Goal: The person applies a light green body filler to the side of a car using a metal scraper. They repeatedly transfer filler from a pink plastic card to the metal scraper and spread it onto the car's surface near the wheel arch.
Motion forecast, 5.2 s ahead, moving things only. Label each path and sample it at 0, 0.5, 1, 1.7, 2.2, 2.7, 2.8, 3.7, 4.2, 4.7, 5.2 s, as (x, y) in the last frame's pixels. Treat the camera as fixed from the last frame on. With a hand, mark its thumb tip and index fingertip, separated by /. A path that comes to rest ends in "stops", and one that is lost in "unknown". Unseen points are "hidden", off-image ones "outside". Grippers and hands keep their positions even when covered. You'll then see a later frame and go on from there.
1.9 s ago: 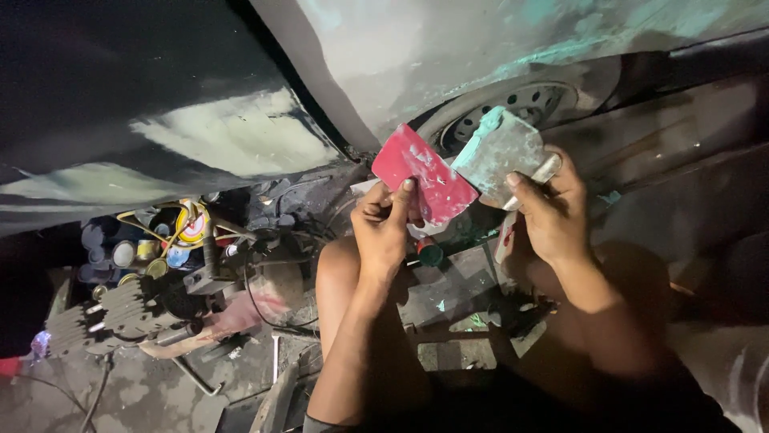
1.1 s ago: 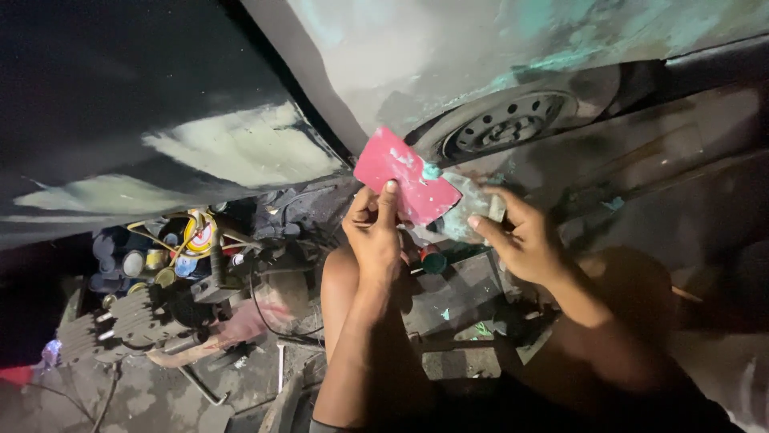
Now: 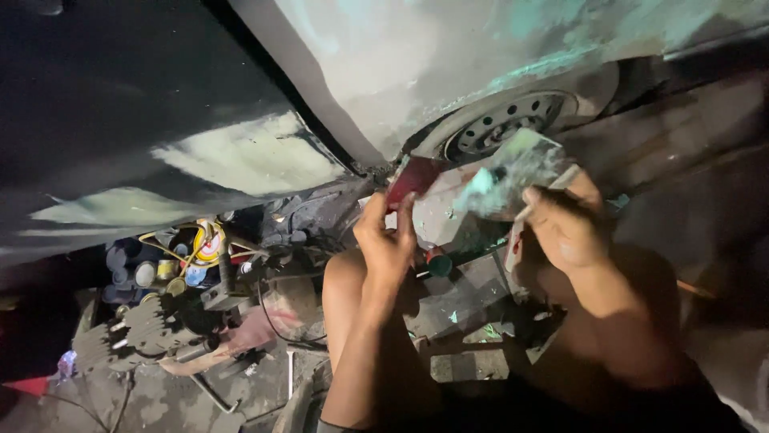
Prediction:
pink plastic card: (413, 179) (415, 180) (408, 194) (426, 190) (427, 204) (432, 197) (431, 197) (409, 181) (442, 186) (435, 188) (431, 190)
metal scraper: (519, 177) (455, 205) (462, 211) (482, 186) (483, 189) (489, 182) (490, 179) (557, 141) (515, 164) (505, 176) (483, 188)
left hand: (408, 197)/(403, 209) (414, 196)/(419, 204) (399, 200)/(405, 212) (422, 207)/(425, 199) (421, 203)/(431, 197) (416, 203)/(431, 194) (415, 203)/(429, 191) (401, 205)/(400, 205) (427, 200)/(433, 204) (423, 195)/(429, 209) (417, 202)/(423, 215)
right hand: (528, 192)/(538, 170) (477, 213)/(450, 218) (500, 224)/(466, 230) (494, 193)/(503, 195) (496, 200)/(502, 196) (504, 199)/(509, 193) (508, 199)/(512, 194) (559, 169)/(572, 132) (518, 187)/(536, 175) (504, 199)/(517, 188) (482, 212)/(490, 203)

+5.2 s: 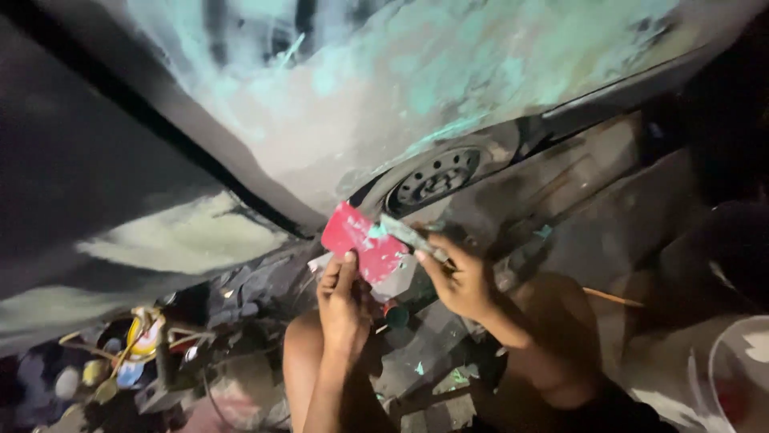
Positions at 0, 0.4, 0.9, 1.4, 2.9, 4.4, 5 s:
pink plastic card: (363, 243) (354, 244) (341, 241) (346, 244) (381, 259) (370, 258) (374, 262)
metal scraper: (408, 235) (398, 244) (396, 250) (406, 245) (424, 228) (279, 37) (336, 91)
left hand: (351, 256)/(359, 267) (344, 255)/(348, 284) (332, 257)/(338, 277) (355, 261)/(354, 273) (381, 270)/(381, 241) (358, 295)/(373, 246) (381, 286)/(381, 246)
right hand: (411, 256)/(416, 248) (413, 268)/(410, 247) (424, 268)/(400, 249) (418, 249)/(406, 248) (439, 237)/(430, 230) (295, 78)/(251, 59) (348, 132)/(315, 113)

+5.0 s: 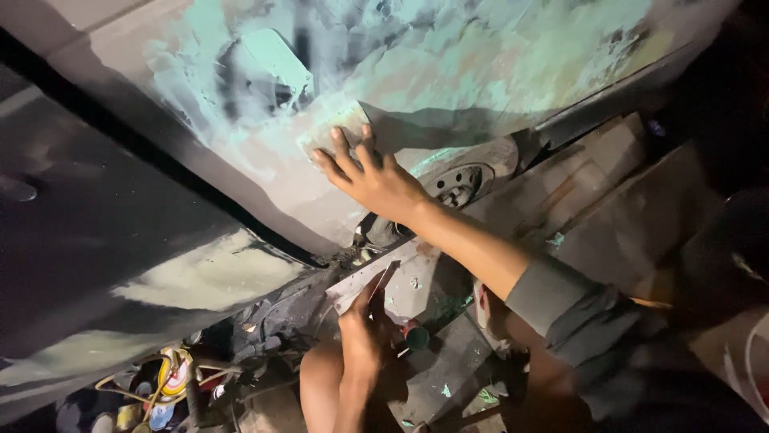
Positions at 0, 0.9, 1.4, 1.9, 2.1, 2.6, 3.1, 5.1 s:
pink plastic card: (383, 283) (397, 281) (383, 274) (389, 275) (392, 272) (390, 271) (396, 270) (365, 268)
metal scraper: (334, 130) (282, 90) (348, 122) (363, 114) (379, 118) (363, 76) (363, 137) hidden
left hand: (392, 305)/(388, 267) (401, 307)/(399, 270) (381, 281)/(389, 262) (385, 285)/(398, 262) (387, 285)/(392, 263) (385, 280)/(397, 258) (394, 279)/(403, 264) (361, 280)/(368, 260)
right hand: (348, 165)/(317, 152) (259, 134)/(252, 101) (348, 149)/(329, 127) (386, 150)/(343, 138) (418, 139)/(368, 117) (398, 114)/(365, 70) (366, 154)/(340, 143) unknown

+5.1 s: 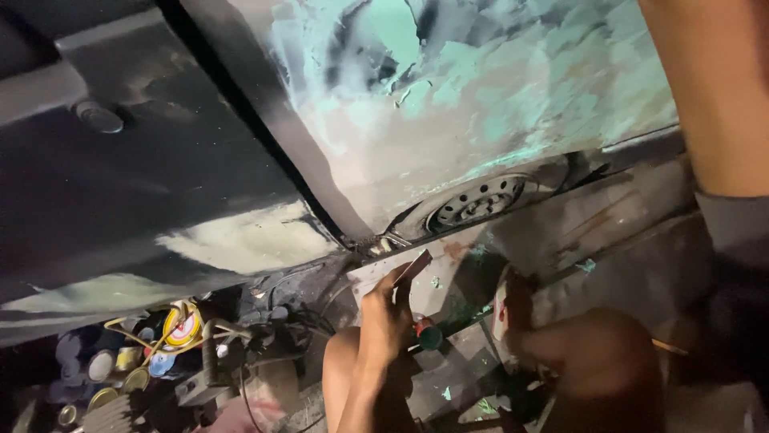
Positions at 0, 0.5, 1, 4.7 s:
pink plastic card: (413, 269) (416, 272) (418, 276) (437, 267)
left hand: (407, 281)/(417, 262) (409, 283)/(421, 262) (411, 294)/(423, 266) (431, 276)/(446, 256)

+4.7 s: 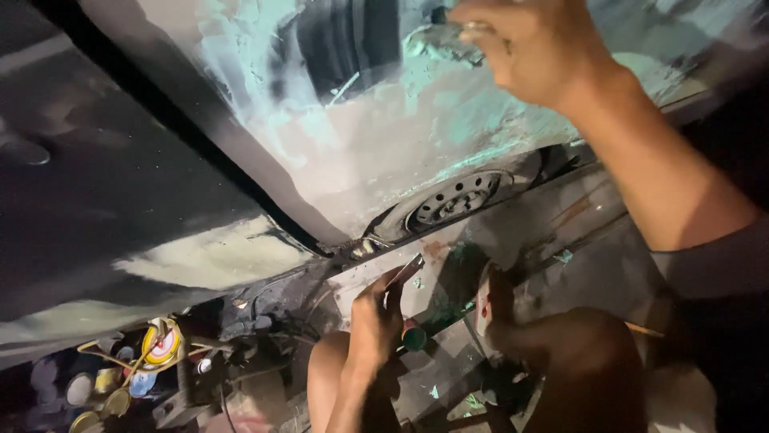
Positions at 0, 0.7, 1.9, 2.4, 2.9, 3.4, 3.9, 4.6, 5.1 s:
pink plastic card: (406, 272) (409, 269) (364, 274) (373, 271) (395, 264) (392, 277) (386, 276) (378, 273) (370, 269)
metal scraper: hidden (396, 139) hidden hidden (243, 28) (232, 85) (262, 160) (398, 46) (338, 189)
left hand: (401, 282)/(415, 261) (402, 280)/(413, 262) (351, 294)/(364, 271) (368, 283)/(381, 268) (387, 276)/(395, 258) (381, 292)/(392, 278) (378, 289)/(387, 276) (370, 289)/(377, 283) (366, 288)/(369, 297)

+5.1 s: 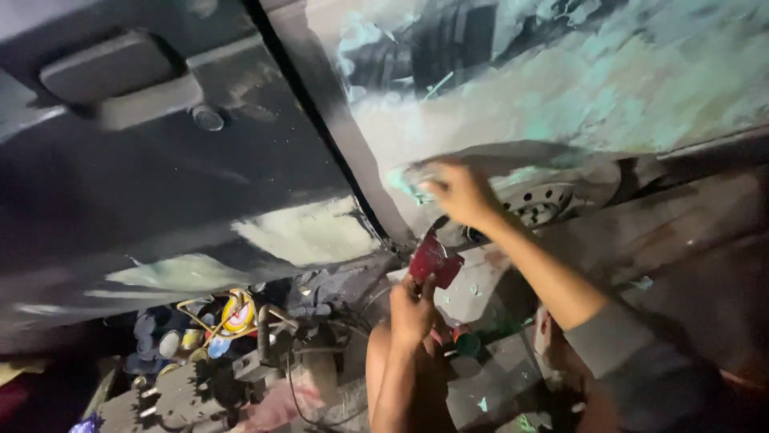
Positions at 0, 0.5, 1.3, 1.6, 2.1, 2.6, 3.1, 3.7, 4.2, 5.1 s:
pink plastic card: (435, 261) (439, 251) (452, 251) (452, 251) (449, 256) (441, 255) (423, 250) (468, 276) (469, 259) (443, 258)
metal scraper: (416, 183) (520, 214) (523, 221) (521, 224) (499, 240) (498, 253) (521, 235) (511, 252) (527, 238) (516, 248)
left hand: (430, 279)/(432, 287) (432, 266)/(437, 263) (444, 263)/(450, 264) (441, 263)/(447, 266) (445, 268)/(449, 268) (433, 271)/(437, 270) (431, 258)/(430, 253) (458, 285)/(478, 252) (458, 271)/(460, 284) (446, 266)/(448, 263)
right hand: (421, 187)/(420, 177) (530, 212)/(532, 220) (522, 220)/(535, 219) (522, 228)/(536, 227) (501, 249)/(507, 253) (499, 268)/(503, 264) (533, 233)/(534, 232) (510, 247)/(514, 248) (531, 246)/(541, 243) (528, 244)/(522, 250)

